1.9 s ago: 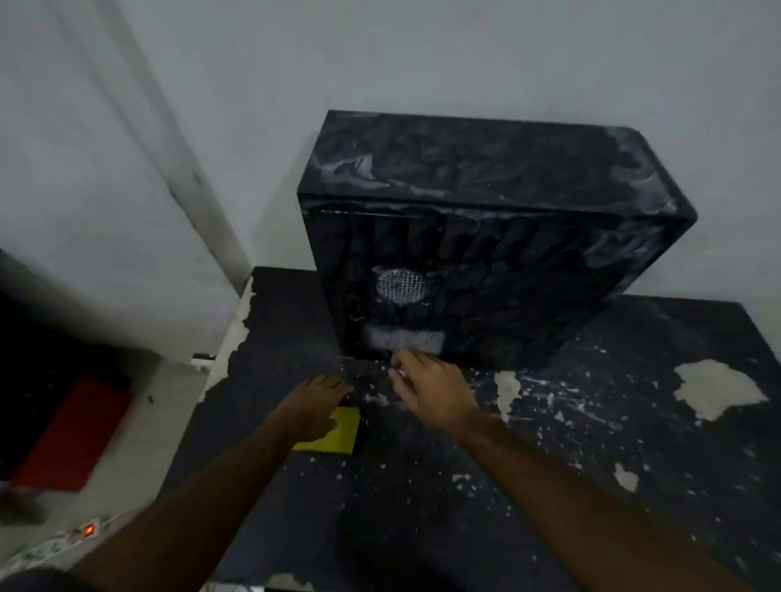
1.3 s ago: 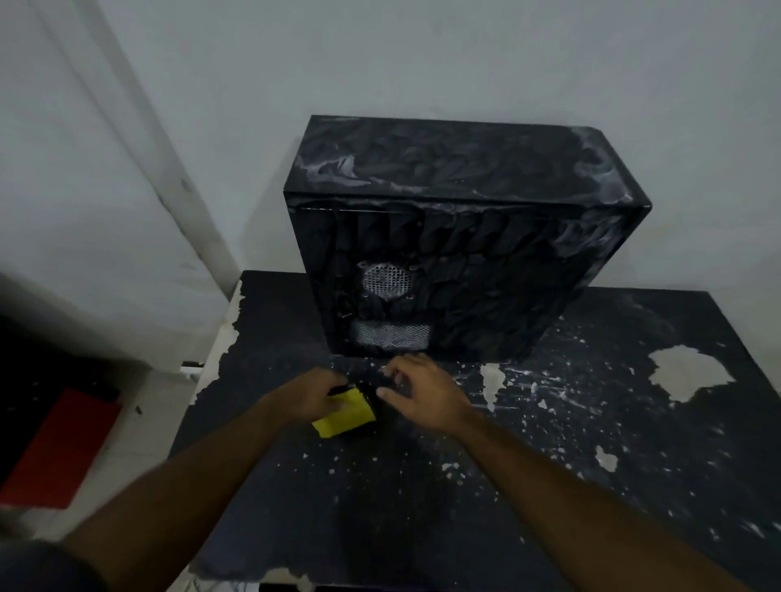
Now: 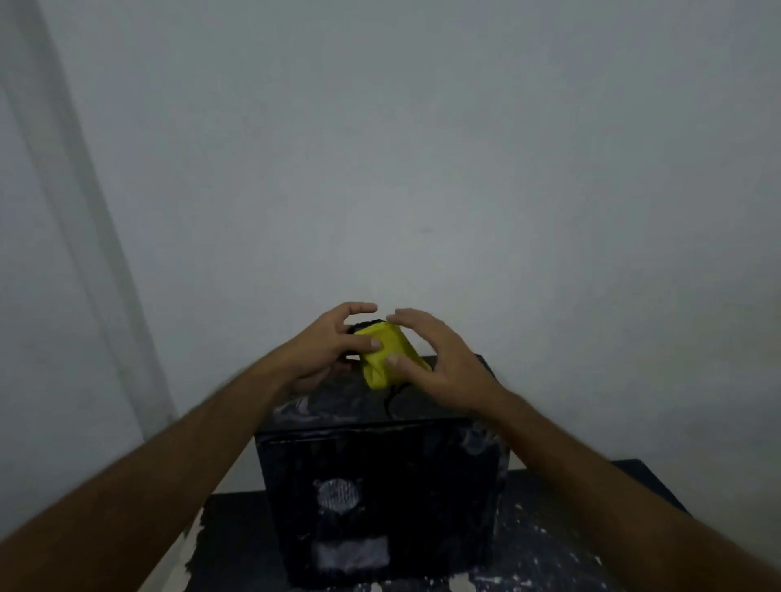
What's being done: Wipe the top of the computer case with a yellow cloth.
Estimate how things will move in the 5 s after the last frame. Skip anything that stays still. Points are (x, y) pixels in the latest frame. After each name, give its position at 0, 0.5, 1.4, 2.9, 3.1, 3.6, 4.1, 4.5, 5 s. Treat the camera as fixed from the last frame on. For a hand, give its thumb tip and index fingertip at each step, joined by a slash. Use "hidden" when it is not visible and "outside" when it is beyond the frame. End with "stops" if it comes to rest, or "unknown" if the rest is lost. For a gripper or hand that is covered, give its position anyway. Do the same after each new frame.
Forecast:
yellow cloth: (387, 354) (403, 325) (428, 332) (503, 385) (504, 393) (500, 383) (493, 372) (487, 363) (483, 362)
left hand: (385, 350)/(381, 312) (393, 355)/(399, 307) (405, 342)/(402, 313) (287, 348)/(286, 380) (285, 349)/(282, 385) (289, 351)/(288, 384) (291, 348)/(288, 375) (289, 347)/(286, 379) (282, 346)/(281, 385)
right hand: (390, 353)/(391, 316) (398, 342)/(402, 318) (412, 325)/(416, 320) (495, 392)/(497, 383) (496, 401)/(502, 391) (496, 387)/(505, 384) (488, 376)/(497, 378) (483, 367)/(487, 366) (478, 367)/(486, 364)

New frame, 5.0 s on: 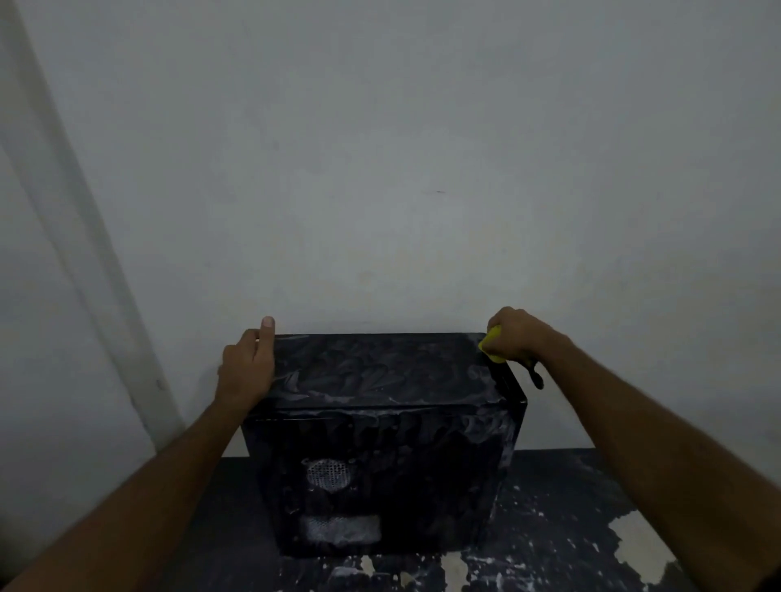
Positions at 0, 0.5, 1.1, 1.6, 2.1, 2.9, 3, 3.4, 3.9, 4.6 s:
yellow cloth: (493, 344) (485, 339) (480, 331) (487, 358) (488, 357) (490, 376) (496, 389) (498, 382) (474, 373) (474, 366)
left hand: (269, 317)/(269, 359) (276, 320)/(274, 356) stops
right hand: (487, 349)/(496, 347) (479, 344)/(487, 346) (473, 337)/(478, 338) (480, 363)/(489, 364) (484, 359)/(487, 358) (482, 379)/(486, 373) (485, 393)/(492, 392) (487, 389)/(494, 382) (464, 377)/(472, 375) (467, 368)/(475, 363)

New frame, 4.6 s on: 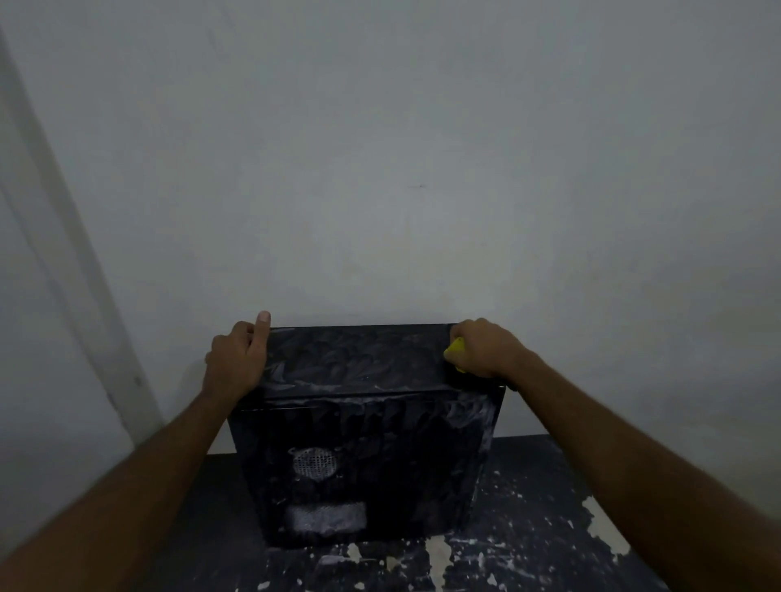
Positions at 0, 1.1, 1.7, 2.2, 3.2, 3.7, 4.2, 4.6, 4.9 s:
yellow cloth: (456, 354) (443, 329) (438, 322) (422, 331) (426, 349) (443, 360) (439, 375) (446, 371) (454, 361)
right hand: (449, 356)/(457, 351) (434, 332)/(439, 330) (434, 326)/(436, 318) (413, 336)/(418, 334) (414, 354)/(422, 352) (429, 362)/(437, 359) (430, 374)/(440, 373) (427, 366)/(439, 372) (442, 355)/(435, 341)

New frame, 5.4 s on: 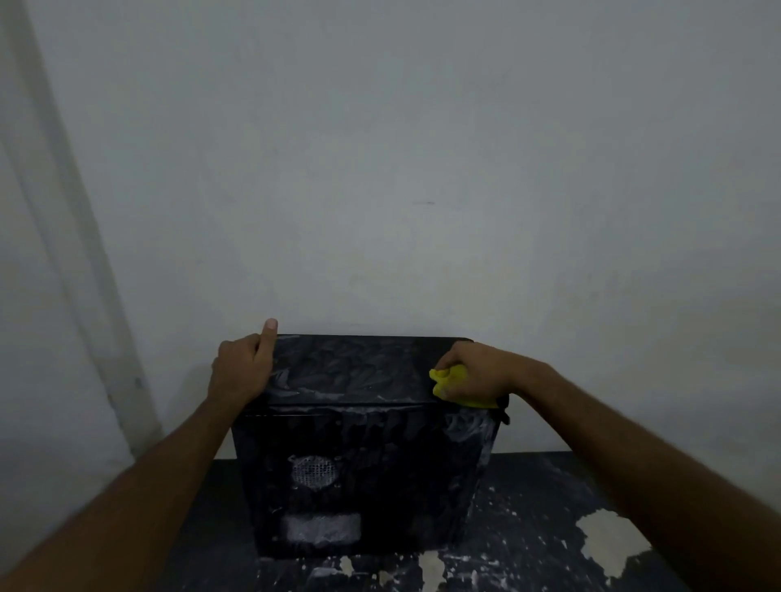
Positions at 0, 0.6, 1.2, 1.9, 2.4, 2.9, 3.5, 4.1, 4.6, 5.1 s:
yellow cloth: (458, 386) (433, 378) (430, 367) (425, 354) (425, 352) (422, 338) (407, 344) (398, 358) (404, 356) (410, 378)
right hand: (437, 389)/(436, 381) (416, 385)/(415, 366) (412, 373)/(415, 357) (410, 358)/(417, 342) (409, 353)/(418, 341) (409, 336)/(419, 325) (390, 349)/(396, 336) (383, 365)/(387, 352) (389, 367)/(392, 350) (392, 390)/(394, 371)

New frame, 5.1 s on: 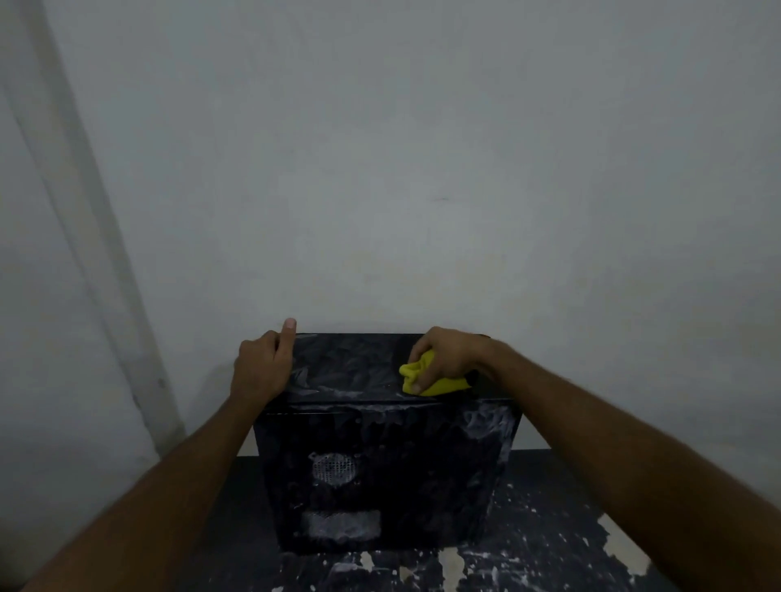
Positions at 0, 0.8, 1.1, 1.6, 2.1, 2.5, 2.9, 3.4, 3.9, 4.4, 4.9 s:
yellow cloth: (428, 376) (437, 374) (451, 378) (443, 355) (364, 327) (269, 323) (259, 330) (264, 346) (257, 352) (246, 363) (230, 387)
left hand: (291, 321)/(276, 364) (290, 320)/(276, 366) (289, 320)/(277, 364) (285, 317)/(281, 345) (363, 286)/(376, 293) (286, 293)/(270, 288) (278, 319)/(271, 311) (291, 326)/(281, 344) (283, 342)/(277, 343) (280, 360)/(270, 354) (260, 396)/(257, 391)
right hand: (411, 387)/(412, 369) (425, 390)/(422, 366) (438, 391)/(434, 367) (423, 355)/(433, 335) (359, 301)/(355, 308) (400, 311)/(397, 308) (464, 334)/(466, 337) (458, 335)/(467, 342) stops

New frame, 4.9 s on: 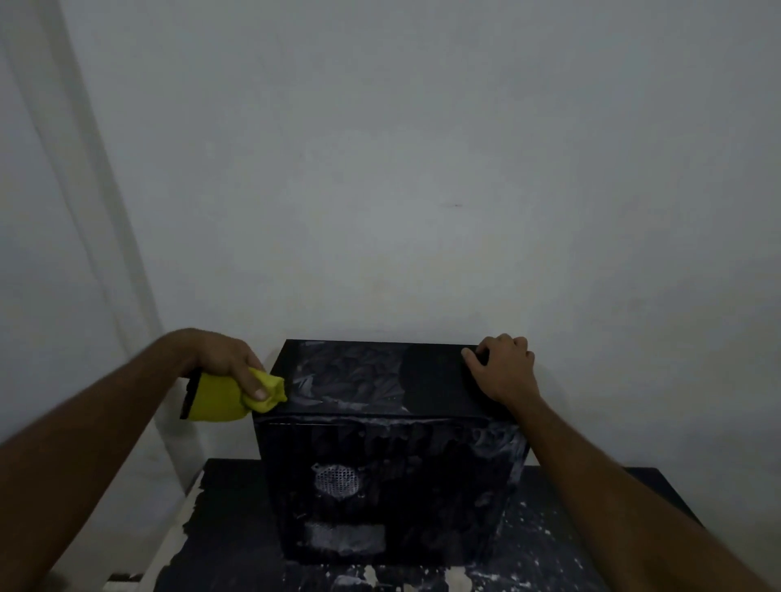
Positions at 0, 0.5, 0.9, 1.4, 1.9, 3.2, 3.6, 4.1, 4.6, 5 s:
yellow cloth: (232, 395) (255, 381) (263, 380) (259, 388) (259, 385) (272, 367) (285, 371) (287, 364) (282, 372) (279, 382)
left hand: (261, 406)/(260, 400) (292, 382)/(279, 375) (296, 383)/(282, 373) (294, 395)/(289, 384) (287, 392)/(282, 384) (297, 372)/(292, 366) (308, 373)/(304, 367) (308, 370)/(309, 362) (309, 377)/(307, 366) (307, 386)/(301, 375)

